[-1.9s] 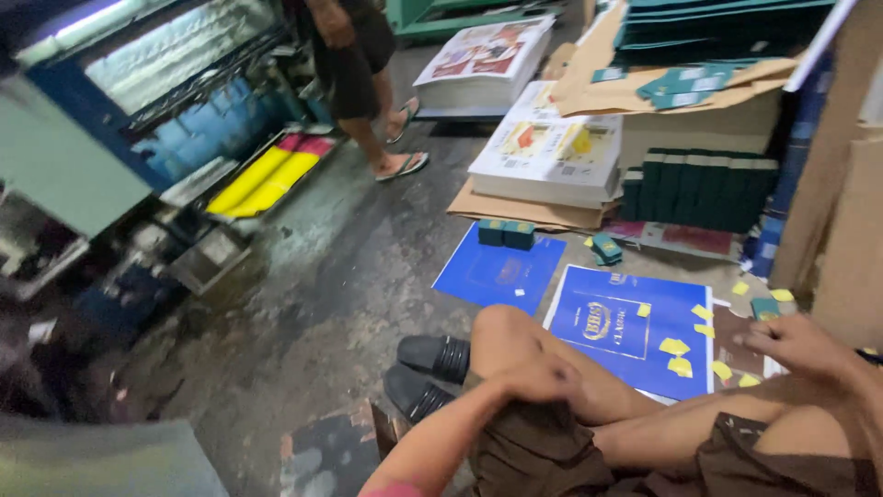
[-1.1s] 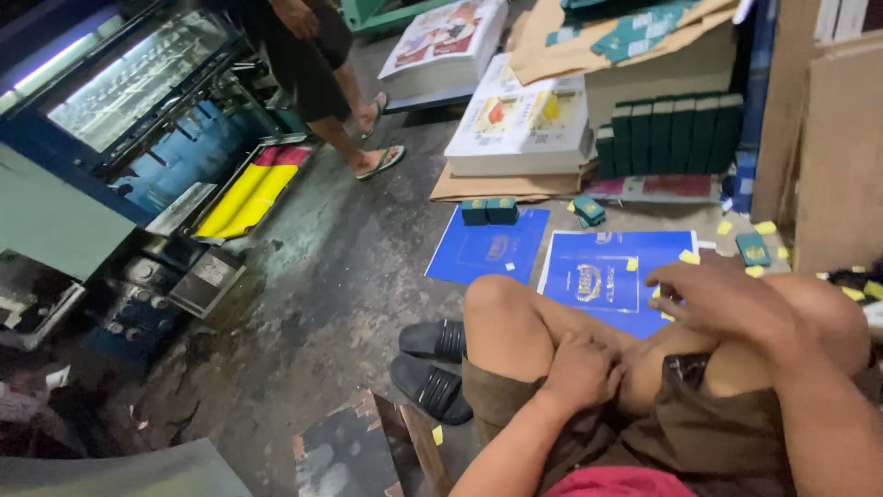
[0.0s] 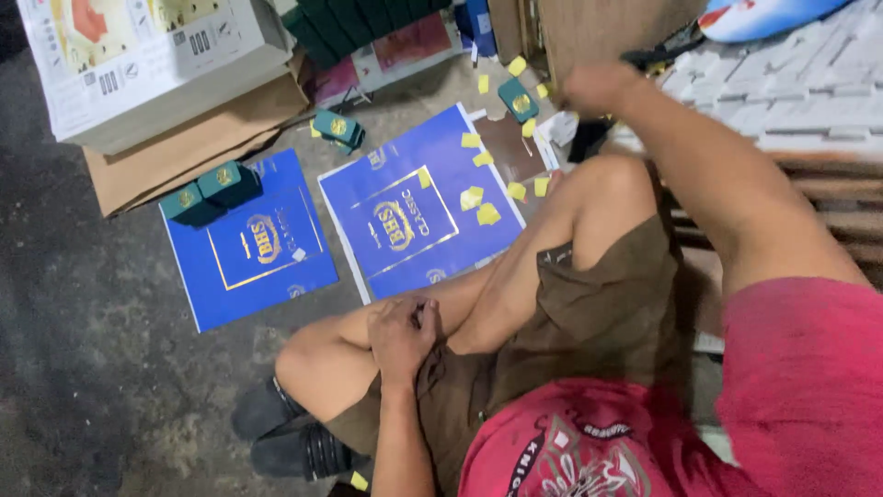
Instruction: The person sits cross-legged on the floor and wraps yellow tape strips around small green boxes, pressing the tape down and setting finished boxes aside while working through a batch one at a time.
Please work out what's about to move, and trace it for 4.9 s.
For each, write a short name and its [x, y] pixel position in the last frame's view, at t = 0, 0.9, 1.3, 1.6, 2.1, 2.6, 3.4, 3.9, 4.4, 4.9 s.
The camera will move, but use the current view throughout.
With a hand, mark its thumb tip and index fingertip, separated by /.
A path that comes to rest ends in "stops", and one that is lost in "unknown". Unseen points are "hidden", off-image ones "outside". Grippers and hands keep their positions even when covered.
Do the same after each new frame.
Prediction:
green box-shaped card stack with gold emblem: [229, 185] [229, 185] [229, 185] [229, 185] [229, 185] [229, 185] [229, 185] [229, 185] [257, 169] [259, 182]
yellow tape strip: hidden hidden hidden hidden [397, 98] [410, 205] [416, 199] [419, 214] stops
left hand: [430, 301]/[429, 300] [430, 289]/[425, 289] [431, 298]/[426, 296] [431, 299]/[427, 296] [416, 251]/[428, 246] [439, 215]/[438, 224] [426, 226]/[414, 229] [265, 214]/[273, 217] [260, 206]/[274, 196] [245, 210]/[263, 198]

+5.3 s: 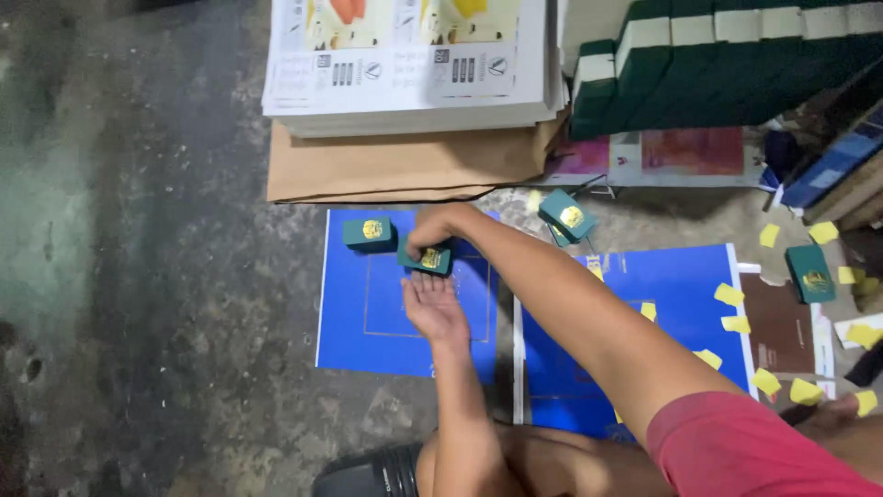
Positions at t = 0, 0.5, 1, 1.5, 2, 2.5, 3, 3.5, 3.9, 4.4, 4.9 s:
green box-shaped card stack with gold emblem: [426, 257] [426, 267] [411, 279] [441, 294] [608, 331] [638, 366] [604, 363] [610, 372] [603, 368] [591, 362] [613, 375]
left hand: [399, 276]/[415, 262] [390, 275]/[410, 275] [376, 294]/[401, 293] [383, 316]/[381, 304] [627, 363]/[599, 314] [653, 413]/[619, 334] [613, 389]/[585, 335] [596, 376]/[585, 324] [584, 382]/[577, 332] [568, 355]/[557, 313] [603, 384]/[587, 340]
right hand: [412, 265]/[426, 250] [418, 281]/[435, 243] [405, 296]/[416, 256] [453, 319]/[437, 266] [605, 330]/[590, 315] [636, 387]/[631, 321] [671, 408]/[707, 350] [602, 403]/[605, 346] [620, 384]/[605, 344] [604, 382]/[585, 338] [633, 387]/[614, 332]

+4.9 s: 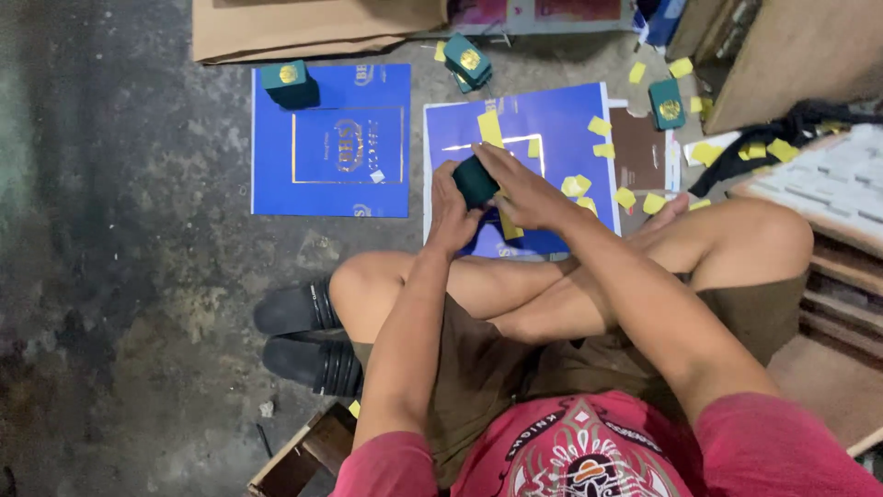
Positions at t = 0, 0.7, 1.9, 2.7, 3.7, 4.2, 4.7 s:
green box-shaped card stack with gold emblem: [475, 181] [488, 198] [497, 174] stops
yellow tape strip: [495, 152] [495, 152] [495, 152] [495, 152] [529, 175] [542, 178] [544, 178]
left hand: [482, 205]/[460, 161] [495, 201]/[478, 173] [485, 174]/[464, 174] [484, 192]/[487, 206] [504, 215]/[506, 196] [495, 236]/[503, 214] [491, 214]/[488, 216]
right hand: [498, 198]/[473, 142] [508, 222]/[475, 167] [499, 173]/[507, 170] [523, 212]/[522, 203] [518, 225]/[519, 217] [523, 215]/[513, 209] [505, 217]/[510, 206]

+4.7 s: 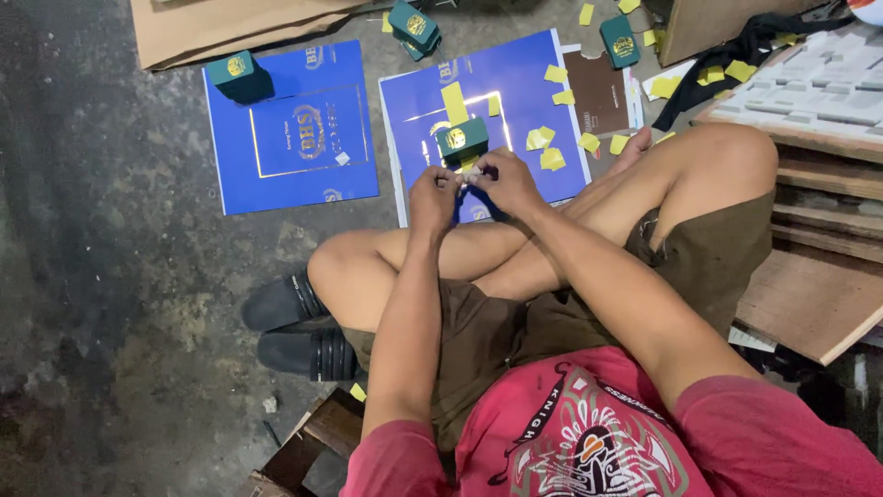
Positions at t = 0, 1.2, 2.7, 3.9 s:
right hand: [474, 181]/[477, 169] [468, 178]/[464, 171] [469, 181]/[464, 174] [485, 154]/[479, 138]

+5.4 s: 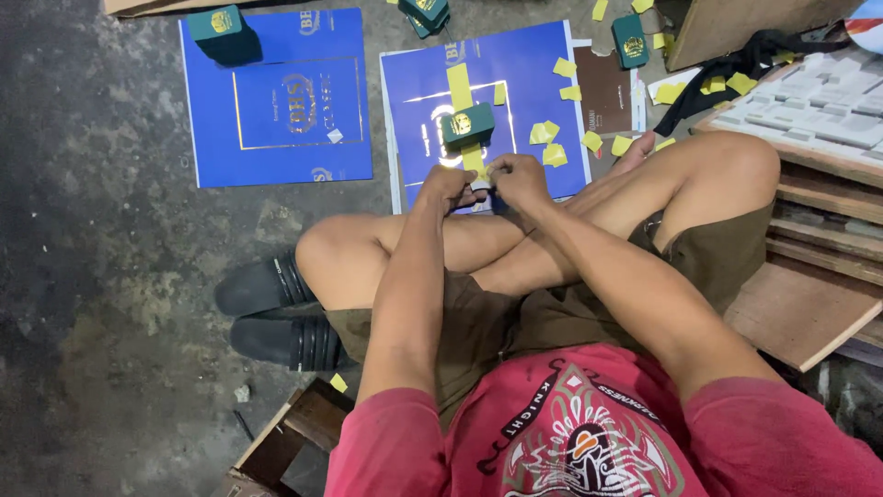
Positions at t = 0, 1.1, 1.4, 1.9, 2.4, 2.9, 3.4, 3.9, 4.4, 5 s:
yellow tape strip: [469, 127] [467, 135] [467, 135] [467, 135] [467, 148] [472, 155] stops
left hand: [474, 174]/[467, 183] [459, 150]/[452, 116] [458, 143]/[455, 125] [463, 136]/[457, 136] [455, 141]/[455, 136] [452, 140]/[455, 130] [454, 135]/[456, 124] [465, 135]/[455, 131] [467, 134]/[460, 136] [465, 137]/[460, 136]
right hand: [497, 173]/[489, 169] [494, 139]/[481, 122] [491, 135]/[481, 126] [486, 134]/[474, 124] [462, 91]/[442, 73] [456, 106]/[459, 97] [466, 109]/[460, 108] [468, 116]/[469, 121] [512, 148]/[503, 138] [501, 181]/[496, 159]

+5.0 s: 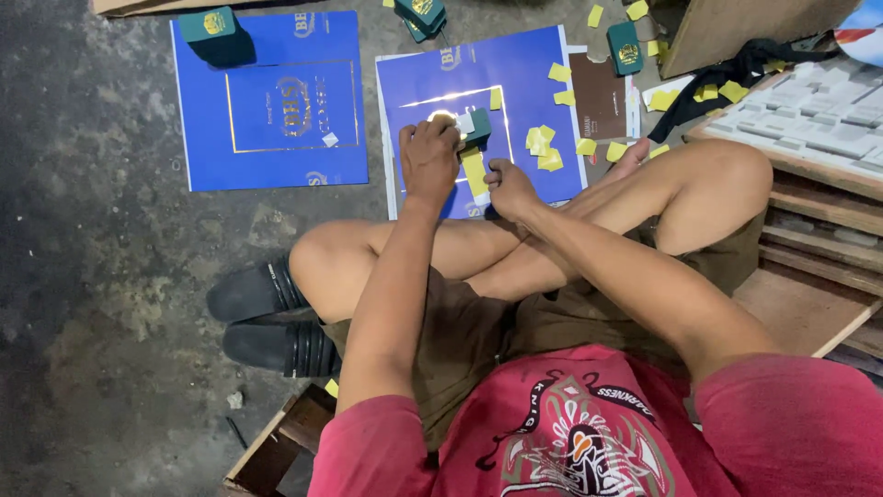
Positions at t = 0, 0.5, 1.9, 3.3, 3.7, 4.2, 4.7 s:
yellow tape strip: [472, 163] [472, 161] [463, 128] [463, 128] [460, 128] [462, 136] [461, 136]
left hand: [462, 143]/[457, 142] [463, 142]/[456, 140] [468, 155]/[461, 139] [461, 135]/[456, 138] [458, 135]/[435, 119] [454, 120]/[442, 123] [455, 130]/[433, 136]
right hand: [497, 187]/[493, 165] [490, 179]/[495, 167] [478, 133]/[473, 138] [471, 134]/[476, 132] [467, 136]/[484, 109] [464, 123]/[487, 107] [465, 122]/[492, 106]

